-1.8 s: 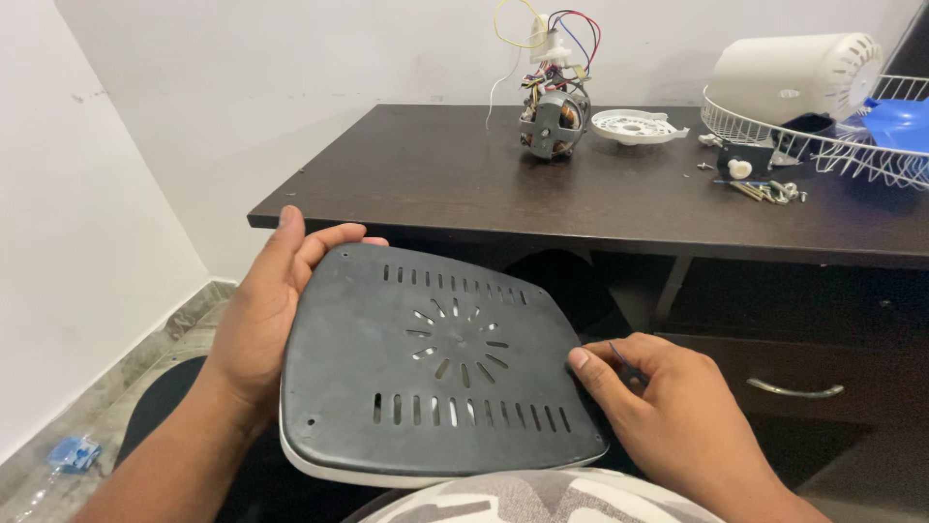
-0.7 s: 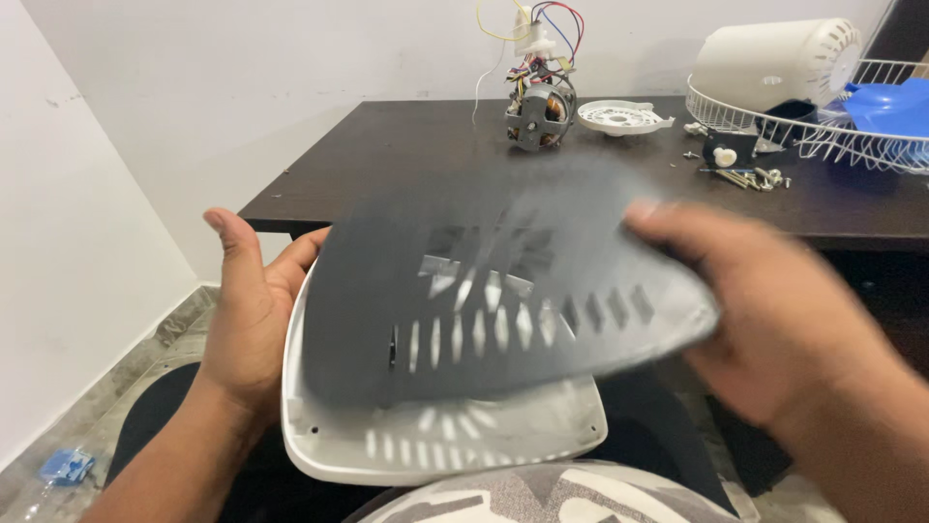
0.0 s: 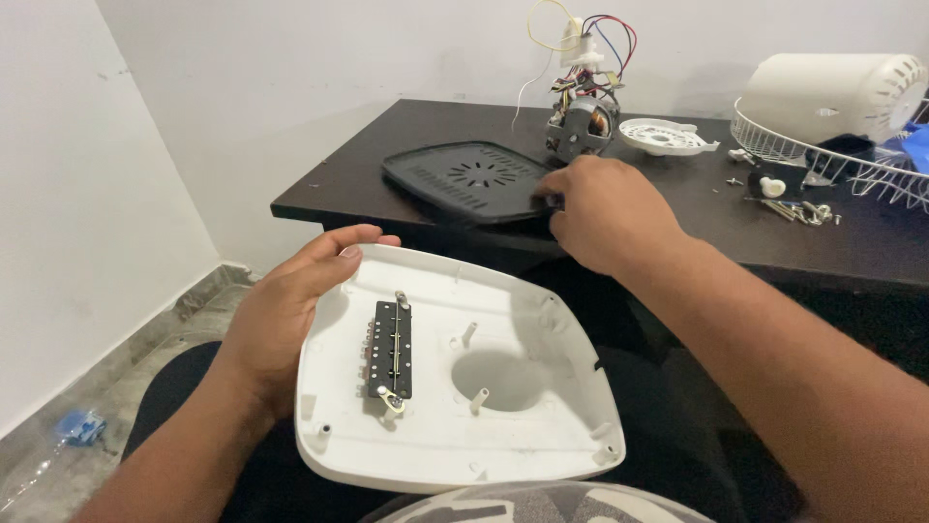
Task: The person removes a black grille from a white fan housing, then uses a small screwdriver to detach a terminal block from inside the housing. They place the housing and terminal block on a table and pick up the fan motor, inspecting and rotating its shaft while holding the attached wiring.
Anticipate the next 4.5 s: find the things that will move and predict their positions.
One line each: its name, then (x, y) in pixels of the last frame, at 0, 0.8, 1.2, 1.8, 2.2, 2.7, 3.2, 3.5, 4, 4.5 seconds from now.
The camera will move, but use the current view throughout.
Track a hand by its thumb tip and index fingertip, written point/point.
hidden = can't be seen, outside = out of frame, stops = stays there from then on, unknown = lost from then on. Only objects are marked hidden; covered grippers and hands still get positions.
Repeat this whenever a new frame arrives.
white plastic fan housing: (453, 366) (442, 394) (461, 383) (476, 366) (474, 367) (490, 375) (492, 381) (498, 383) (498, 385) (506, 381)
small blue screwdriver: hidden (446, 341) (494, 369) (539, 338) (531, 345) (533, 357) (523, 369) (533, 379) (527, 391) (541, 391)
left hand: (347, 252)/(386, 236) (375, 347)/(421, 337) (415, 343)/(439, 343) (422, 339)/(453, 337) (427, 346)/(456, 340) (426, 349)/(460, 225) (432, 362)/(482, 304) (444, 367)/(488, 320) stops
right hand: (559, 212)/(542, 185) (450, 337)/(421, 356) (489, 369)/(479, 381) (539, 338)/(532, 318) (530, 345)/(525, 318) (530, 369)/(526, 372) (533, 318)/(536, 365) (543, 326)/(581, 376) (534, 351)/(574, 395) (581, 385)/(589, 398)

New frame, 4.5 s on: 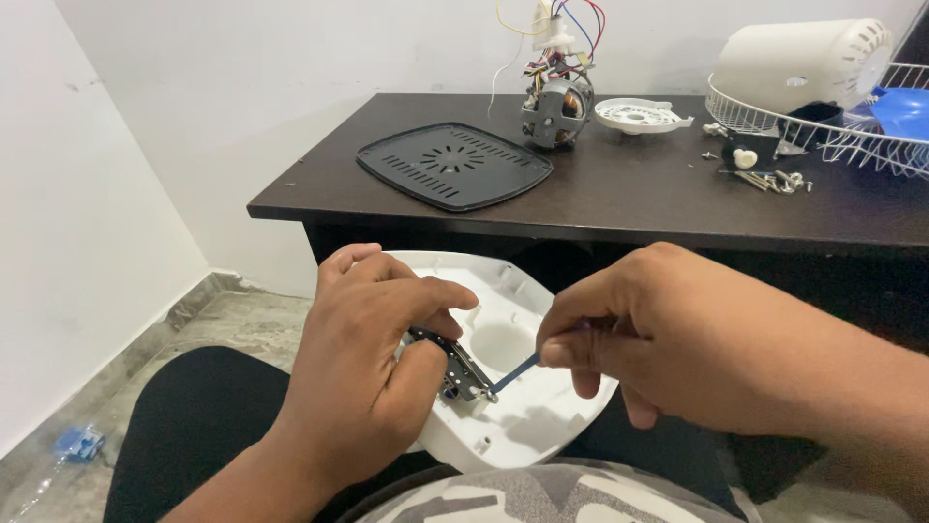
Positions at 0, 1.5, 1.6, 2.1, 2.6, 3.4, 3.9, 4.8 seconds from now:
white plastic fan housing: (486, 359) (469, 349) stops
small blue screwdriver: (523, 368) (495, 362) (484, 370) (481, 386) (478, 381) (484, 382) (494, 370) (508, 364)
left hand: (423, 351)/(464, 307) (397, 327)/(390, 251) (396, 329)/(399, 254) (399, 335)/(396, 257) (395, 330)/(391, 257) stops
right hand: (561, 358)/(571, 371) (486, 378)/(481, 358) (500, 368)/(508, 366) (508, 370)/(552, 407) (507, 402)/(494, 387) (488, 376)/(521, 398) (499, 395)/(505, 379) (478, 380)/(498, 374)

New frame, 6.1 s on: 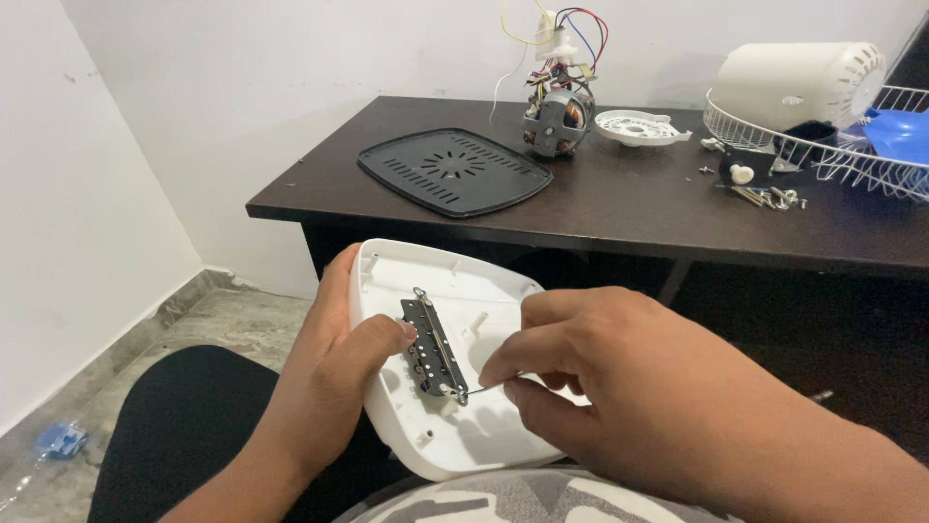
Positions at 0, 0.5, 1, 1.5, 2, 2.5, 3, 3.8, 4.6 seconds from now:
small blue screwdriver: (485, 388) (503, 360) (509, 378) (504, 368) (503, 373) (511, 373) (511, 376) (508, 375) (585, 220)
left hand: (396, 326)/(390, 261) (400, 316)/(394, 249) (408, 312)/(403, 246) (395, 320)/(394, 258) (407, 315)/(402, 247) (397, 323)/(396, 259) (405, 310)/(393, 245) (401, 318)/(397, 252) (399, 304)/(393, 244)
right hand: (507, 407)/(484, 387) (491, 385)/(482, 380) (460, 406)/(481, 393) (476, 408)/(478, 383) (486, 409)/(492, 400) (483, 404)/(492, 396) (470, 401)/(480, 396) (482, 411)/(489, 400) (559, 231)/(564, 231)

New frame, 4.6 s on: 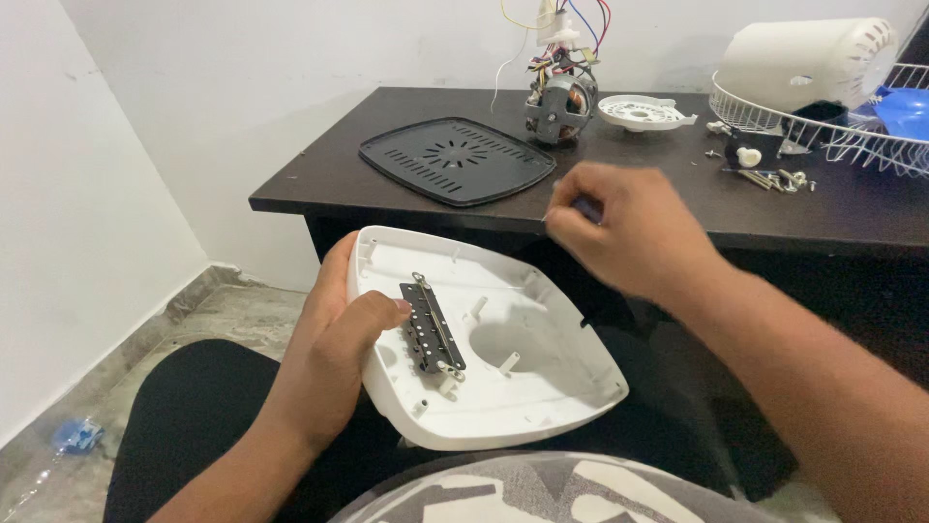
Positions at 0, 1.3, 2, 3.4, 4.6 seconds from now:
white plastic fan housing: (476, 340) (446, 346) (455, 366) (449, 377) (464, 360)
small blue screwdriver: (586, 209) (557, 163) (479, 225) (433, 249) (437, 252)
left hand: (400, 295)/(394, 236) (356, 294)/(378, 240) (363, 244)/(376, 227) (388, 207)/(395, 158) (384, 226)/(384, 195)
right hand: (561, 221)/(566, 221) (547, 180)/(564, 145) (465, 226)/(466, 230) (426, 253)/(438, 233) (433, 228)/(422, 207)

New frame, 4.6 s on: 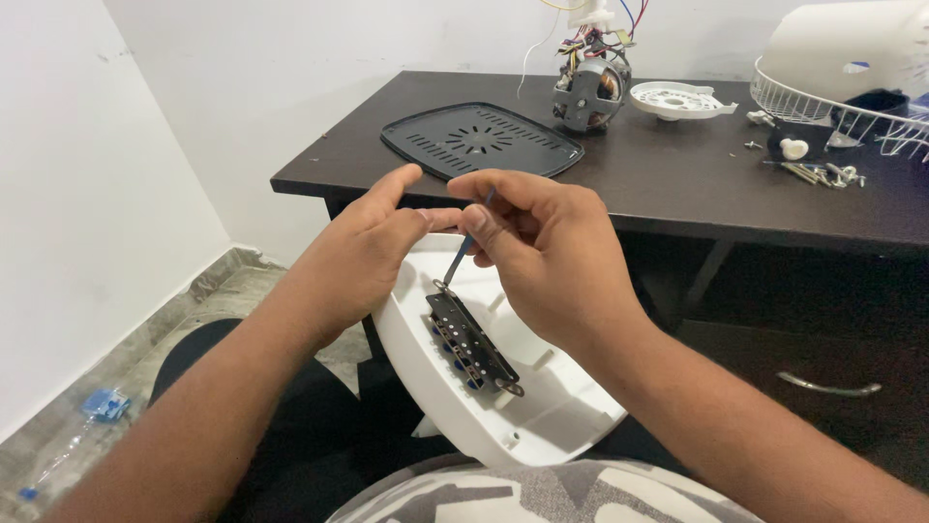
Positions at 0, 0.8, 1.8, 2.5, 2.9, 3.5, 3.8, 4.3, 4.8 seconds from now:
white plastic fan housing: (491, 353) (500, 354) (495, 356) (488, 363) (491, 363) (486, 364) (478, 365) (471, 367) (481, 368)
small blue screwdriver: (467, 240) (464, 245) (453, 261) (451, 245) (451, 249) (447, 246) (449, 249) (444, 257) (447, 250)
left hand: (412, 212)/(410, 181) (424, 265)/(462, 265) (452, 253)/(461, 257) (448, 268)/(448, 271) (452, 257)/(463, 269) (448, 270)/(443, 271) (448, 278)/(441, 278) (453, 275)/(439, 282) (444, 279)/(446, 280)
right hand: (465, 214)/(452, 193) (460, 231)/(436, 232) (456, 213)/(439, 227) (452, 223)/(450, 221) (454, 226)/(453, 231) (447, 215)/(461, 232) (450, 213)/(462, 225) (444, 218)/(456, 221) (455, 227)/(448, 237)

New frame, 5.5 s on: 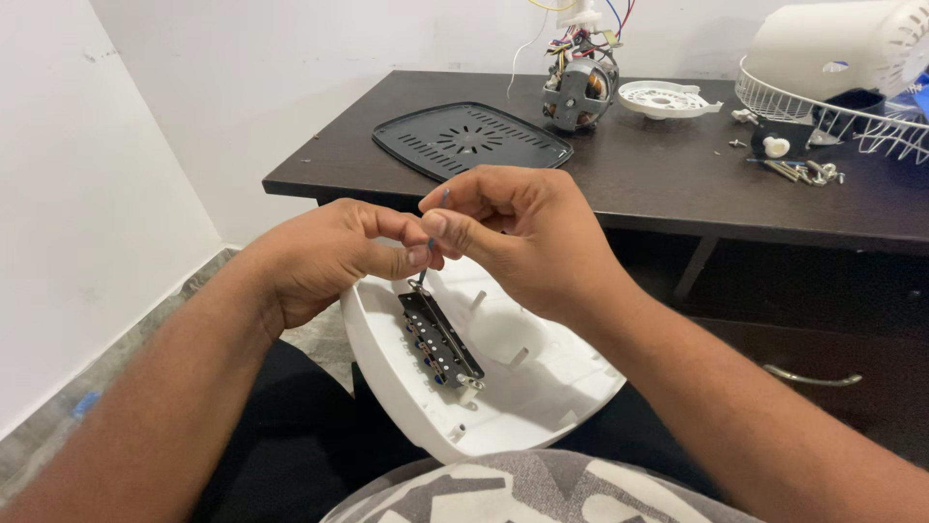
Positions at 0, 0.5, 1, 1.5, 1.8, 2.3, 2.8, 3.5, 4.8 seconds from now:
left hand: (434, 268)/(429, 267) (435, 255)/(448, 263) (434, 243)/(446, 261) (432, 229)/(452, 258) (430, 226)/(451, 258) (430, 217)/(457, 253) (429, 217)/(456, 257) (438, 279)/(446, 274) (435, 268)/(439, 273)
right hand: (432, 218)/(427, 213) (439, 205)/(434, 199) (432, 211)/(437, 215) (434, 212)/(442, 217) (435, 209)/(446, 217) (438, 210)/(457, 213) (430, 226)/(447, 221) (448, 239)/(453, 238) (438, 217)/(431, 207)

